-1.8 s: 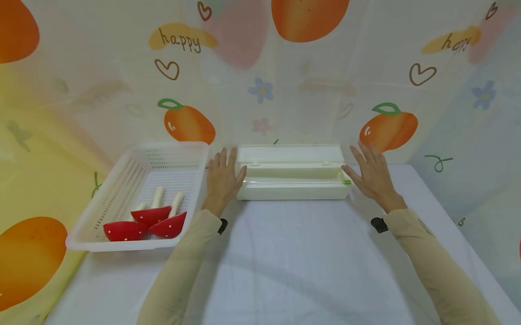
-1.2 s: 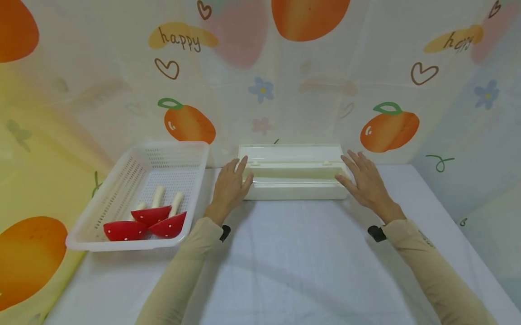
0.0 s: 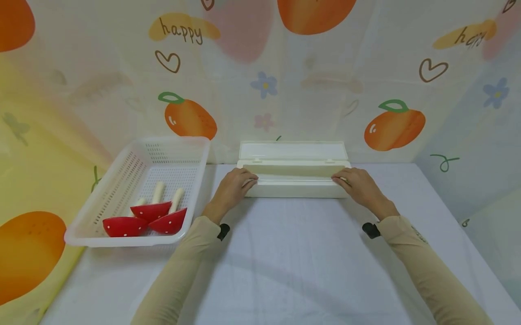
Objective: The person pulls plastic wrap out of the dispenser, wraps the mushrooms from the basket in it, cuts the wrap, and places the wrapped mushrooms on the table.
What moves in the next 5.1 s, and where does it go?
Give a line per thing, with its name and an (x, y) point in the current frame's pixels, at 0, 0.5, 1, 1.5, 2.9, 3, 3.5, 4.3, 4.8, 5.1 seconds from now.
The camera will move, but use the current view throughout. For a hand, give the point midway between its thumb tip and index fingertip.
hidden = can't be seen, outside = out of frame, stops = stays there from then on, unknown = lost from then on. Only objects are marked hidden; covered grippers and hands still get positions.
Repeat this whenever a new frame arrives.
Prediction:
clear plastic wrap: (295, 181) (294, 180) (294, 178) (295, 173) (294, 173) (295, 173) (295, 169) (296, 161) (297, 159) (298, 157)
left hand: (253, 182) (251, 175) (251, 172) (249, 166) (248, 170) (247, 169) (246, 161) (244, 151) (243, 144) (242, 139)
right hand: (328, 179) (327, 178) (329, 175) (332, 167) (332, 169) (333, 167) (336, 161) (342, 151) (345, 146) (348, 142)

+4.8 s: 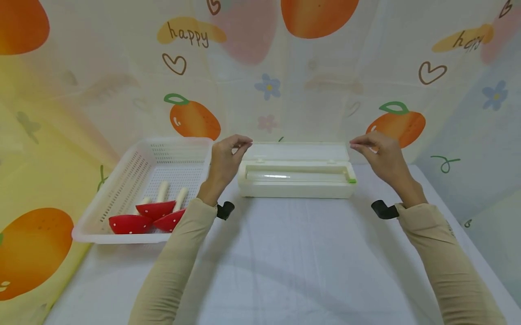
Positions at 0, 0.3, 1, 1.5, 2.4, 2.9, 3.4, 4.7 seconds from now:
clear plastic wrap: (300, 159) (300, 157) (302, 153) (302, 151) (305, 163) (305, 185) (302, 207) (300, 226)
left hand: (247, 143) (246, 139) (244, 130) (242, 126) (236, 149) (235, 183) (232, 221) (240, 259)
right hand: (346, 146) (349, 142) (357, 132) (362, 130) (370, 155) (375, 200) (373, 231) (357, 262)

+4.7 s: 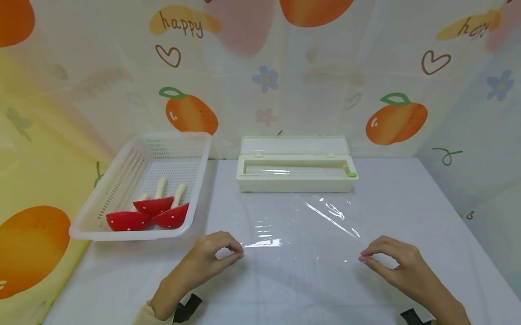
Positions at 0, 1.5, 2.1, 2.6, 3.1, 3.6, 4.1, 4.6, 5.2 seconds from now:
red-capped toy mushroom: (173, 212) (173, 212) (173, 212) (173, 212) (173, 212) (173, 212) (180, 202) (183, 194) (183, 186)
left hand: (238, 256) (241, 261) (233, 247) (205, 216) (189, 205) (181, 203) (182, 211) (175, 203) (173, 199)
right hand: (357, 259) (340, 270) (340, 268) stops

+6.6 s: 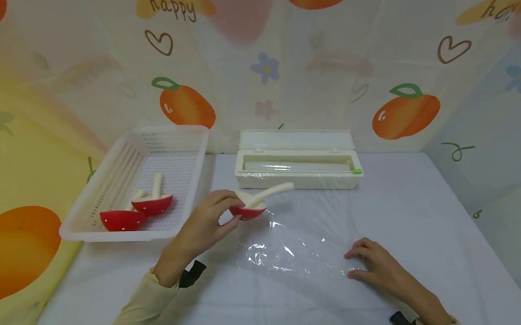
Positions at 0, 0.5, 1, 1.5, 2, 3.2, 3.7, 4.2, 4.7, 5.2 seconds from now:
red-capped toy mushroom: (254, 201) (278, 214) (287, 213) (288, 216) (287, 216) (287, 216) (287, 216) (287, 216) (287, 216) (286, 212)
clear plastic wrap: (297, 226) (297, 226) (297, 226) (297, 226) (297, 226) (299, 226) (299, 224) (300, 221) (301, 213) (300, 208)
left hand: (238, 212) (258, 223) (270, 221) (268, 218) (258, 224) (243, 257) (243, 244) (247, 242) (246, 230) (247, 213)
right hand: (340, 267) (340, 266) (340, 265) (339, 262) (339, 263) (343, 270) (342, 256) (343, 251) (348, 233) (346, 219)

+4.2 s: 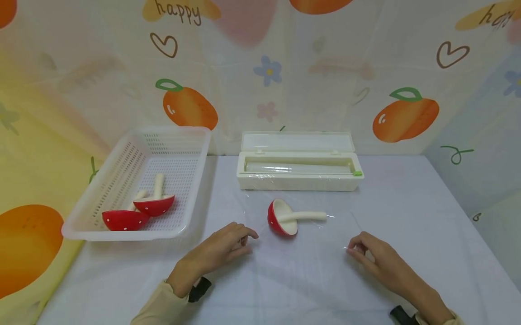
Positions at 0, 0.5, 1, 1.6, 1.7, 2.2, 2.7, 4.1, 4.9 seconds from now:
red-capped toy mushroom: (289, 218) (289, 218) (287, 213) (286, 207) (286, 206) (285, 206) (285, 207) (291, 199) (292, 192)
clear plastic wrap: (301, 222) (302, 213) (302, 209) (300, 205) (300, 204) (298, 203) (296, 203) (299, 196) (301, 190)
left hand: (248, 243) (248, 230) (249, 213) (251, 200) (251, 199) (252, 196) (255, 193) (263, 198) (277, 192)
right hand: (344, 252) (348, 235) (347, 220) (339, 202) (338, 200) (329, 195) (316, 196) (312, 204) (314, 196)

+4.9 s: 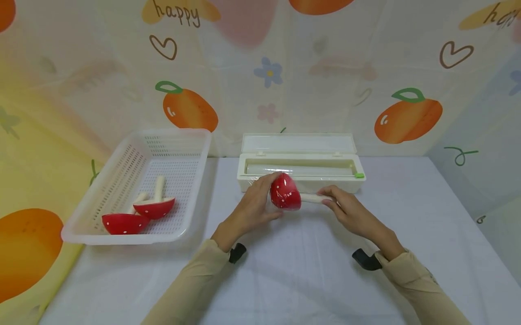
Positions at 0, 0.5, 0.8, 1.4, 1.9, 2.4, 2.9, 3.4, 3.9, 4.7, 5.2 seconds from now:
red-capped toy mushroom: (293, 194) (293, 191) (294, 190) (294, 175) (293, 161) (294, 159) (294, 160) (294, 169) (295, 193) (298, 210) (299, 213)
clear plastic wrap: (302, 192) (303, 190) (304, 188) (304, 177) (303, 165) (305, 162) (306, 163) (305, 172) (307, 191) (307, 203) (308, 206)
left hand: (278, 195) (283, 192) (283, 190) (281, 175) (278, 159) (278, 155) (279, 157) (277, 169) (280, 190) (283, 201) (276, 204)
right hand: (315, 199) (316, 196) (315, 193) (316, 180) (317, 164) (319, 158) (322, 155) (322, 166) (320, 194) (315, 215) (315, 218)

